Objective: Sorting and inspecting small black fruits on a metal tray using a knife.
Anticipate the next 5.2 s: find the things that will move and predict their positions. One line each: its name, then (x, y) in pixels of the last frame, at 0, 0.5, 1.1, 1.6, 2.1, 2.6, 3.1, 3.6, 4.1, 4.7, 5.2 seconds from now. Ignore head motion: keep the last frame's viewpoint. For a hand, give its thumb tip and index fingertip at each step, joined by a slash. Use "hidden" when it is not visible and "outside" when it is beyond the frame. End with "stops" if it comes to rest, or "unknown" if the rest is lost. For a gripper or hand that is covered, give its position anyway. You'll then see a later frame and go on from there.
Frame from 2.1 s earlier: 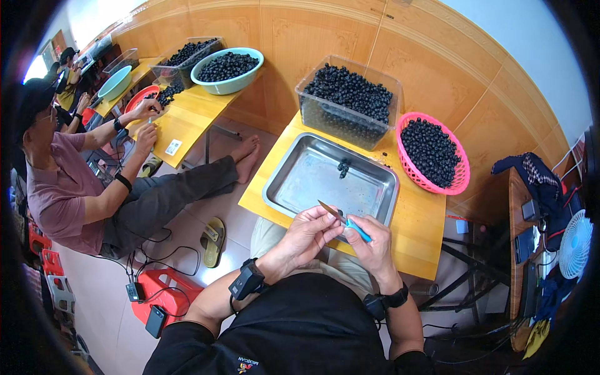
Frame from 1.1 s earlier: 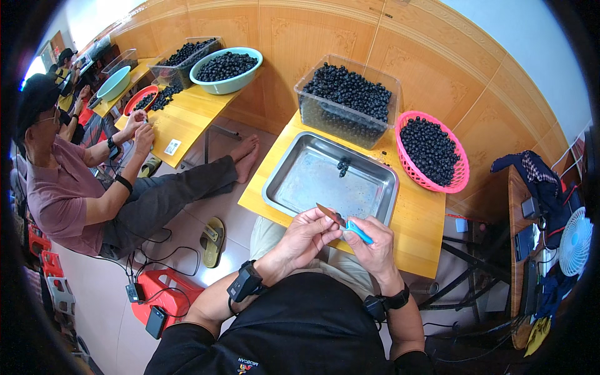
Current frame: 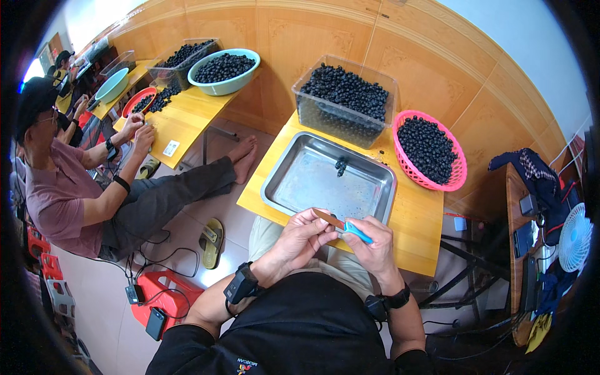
knife with blue handle: (343, 226) (362, 210) (366, 205) (336, 184) (333, 190) (356, 198) (355, 207) (354, 212) (349, 224) (365, 210) (334, 225)
small black fruit: (343, 160) (343, 160) (343, 160) (343, 160) (343, 186) (343, 212) (340, 218) (338, 216) (338, 214) (336, 223) hidden
left hand: (324, 218)/(330, 214) (322, 219)/(326, 218) (317, 235)/(324, 236) (330, 247)/(334, 245) (339, 251)/(342, 250) (330, 223)/(333, 218) (331, 215)/(336, 215) (329, 214)/(336, 213) (329, 213)/(336, 212) (327, 219)/(333, 220) (323, 224)/(328, 223)
right hand: (343, 234)/(348, 221) (356, 221)/(361, 209) (363, 214)/(368, 200) (345, 189)/(341, 185) (341, 198)/(341, 191) (348, 214)/(344, 213) (343, 220)/(338, 213) (350, 221)/(349, 212) (349, 232)/(353, 217) (361, 220)/(364, 209) (330, 234)/(333, 217)

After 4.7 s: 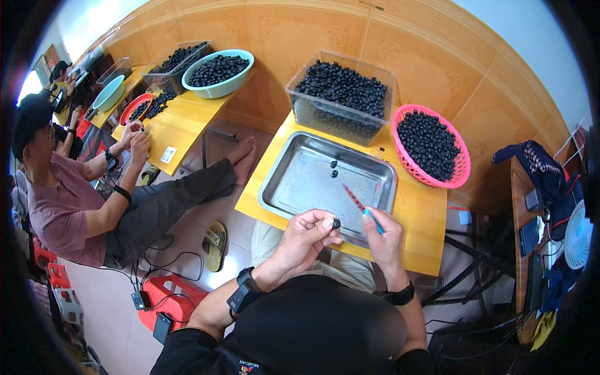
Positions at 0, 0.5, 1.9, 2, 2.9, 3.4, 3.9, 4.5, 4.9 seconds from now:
knife with blue handle: (365, 210) (333, 225) (324, 197) (328, 196) (335, 229) (343, 223) (334, 234) (334, 235) (350, 223)
small black fruit: (334, 173) (334, 173) hidden hidden (329, 229) (329, 233) (327, 222) (326, 222) (320, 225)
left hand: (327, 219)/(333, 219) (323, 224)/(328, 223) (328, 239)/(332, 239) (325, 235)/(327, 235) (324, 230)/(333, 231) (326, 235)/(332, 234) (319, 227)/(325, 224) (317, 230)/(322, 224) (313, 230)/(318, 228)
right hand: (361, 220)/(364, 209) (329, 233)/(332, 217) (330, 203)/(335, 199) (332, 206)/(339, 204) (325, 242)/(335, 232) (333, 237)/(333, 233) (336, 242)/(340, 230) (334, 244)/(340, 230) (343, 235)/(350, 224)

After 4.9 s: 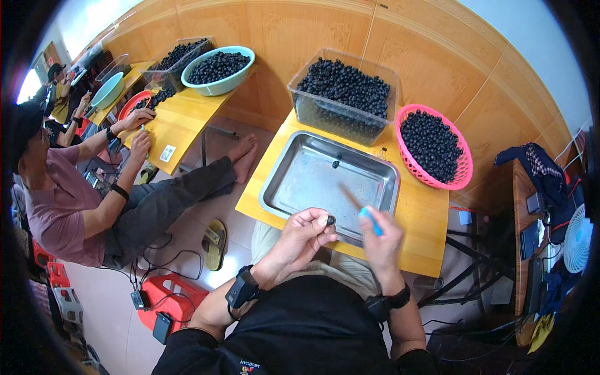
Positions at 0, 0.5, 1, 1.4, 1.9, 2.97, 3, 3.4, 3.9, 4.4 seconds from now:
knife with blue handle: (362, 210) (338, 224) (424, 148) (328, 158) (337, 165) (350, 214) (350, 215) (346, 225) (347, 228) (364, 221)
small black fruit: (336, 164) (336, 164) (336, 164) hidden hidden (341, 217) (339, 215) (339, 213) (338, 216) (343, 223)
left hand: (322, 219)/(328, 216) (331, 223)/(337, 217) (335, 225)/(340, 222) (337, 228)/(341, 225) (330, 219)/(335, 218) (331, 217)/(338, 215) (330, 217)/(336, 216) (326, 219)/(333, 212) (327, 219)/(334, 212) (334, 223)/(339, 220)
right hand: (355, 223)/(362, 211) (332, 234)/(338, 214) (419, 153)/(426, 144) (337, 165)/(335, 158) (333, 178)/(336, 175) (343, 227)/(344, 211) (344, 228)/(346, 212) (346, 235)/(353, 219) (345, 238)/(354, 221) (359, 232)/(364, 214)

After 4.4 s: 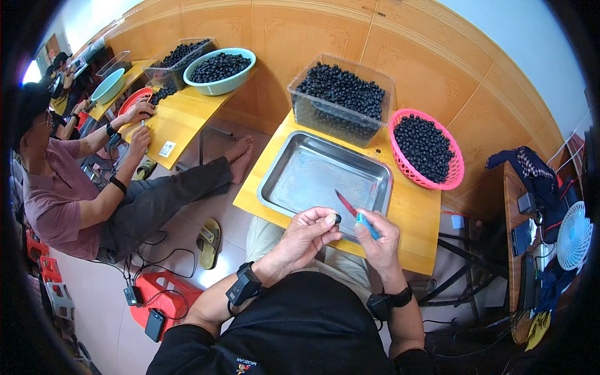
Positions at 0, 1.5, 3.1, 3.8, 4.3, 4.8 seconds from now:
knife with blue handle: (358, 216) (402, 217) hidden hidden hidden (405, 223)
rectangular metal tray: (325, 184) (325, 184) (375, 163) (375, 160) (372, 155) (367, 152)
left hand: (329, 217)/(334, 214) (341, 241)/(344, 238) (318, 224)/(320, 221) (310, 220)/(312, 219) (306, 213)/(306, 211) (302, 199)/(299, 196)
right hand: (353, 226)/(358, 210) (402, 227)/(408, 220) (420, 212)/(425, 203) (426, 202)/(434, 185) (429, 195)/(435, 177) (429, 190)/(434, 172)

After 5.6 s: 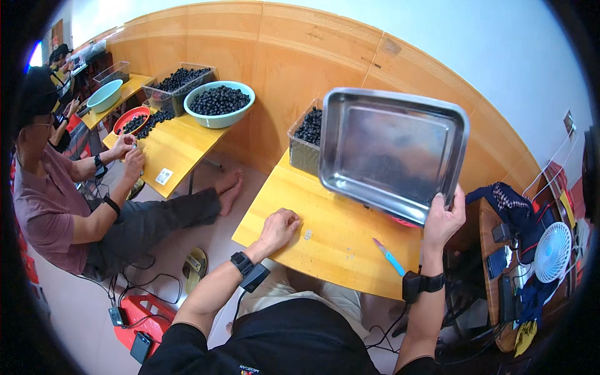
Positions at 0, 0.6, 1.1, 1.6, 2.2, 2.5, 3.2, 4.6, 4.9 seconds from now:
rectangular metal tray: (393, 153) (377, 104) (360, 106) (350, 110) (345, 118) (354, 124) (360, 132) (361, 137) (362, 138)
left hand: (297, 223)/(294, 220) (303, 221)/(299, 218) (303, 220)/(298, 219) (302, 220)/(298, 219) (300, 188)/(286, 175) (309, 144)/(290, 128) stops
right hand: (442, 197)/(448, 180) (421, 139)/(424, 116) (402, 132)/(398, 118) (393, 139)/(389, 121) (371, 152)/(376, 120) (383, 151)/(390, 122) (388, 151)/(390, 130) (386, 153)/(385, 138) (387, 155)/(386, 144)

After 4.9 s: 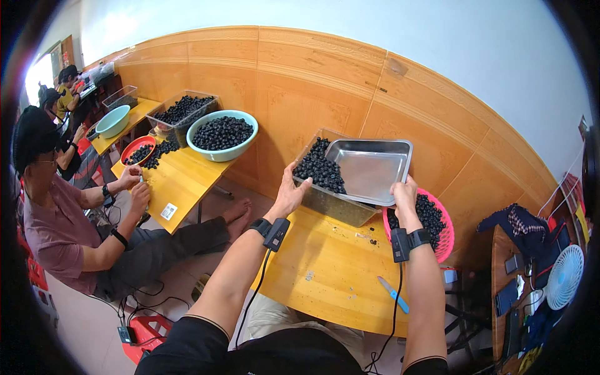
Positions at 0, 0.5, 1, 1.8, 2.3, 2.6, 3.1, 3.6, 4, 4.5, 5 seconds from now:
right hand: (394, 189)/(393, 176) (390, 190)/(389, 179) (398, 194)/(399, 182) (411, 201)/(411, 190) (403, 206)/(403, 196) (398, 208)/(401, 195) (399, 203)/(400, 196) (407, 201)/(405, 198) (408, 201)/(406, 198) (403, 197)/(398, 197) (400, 192)/(396, 192)

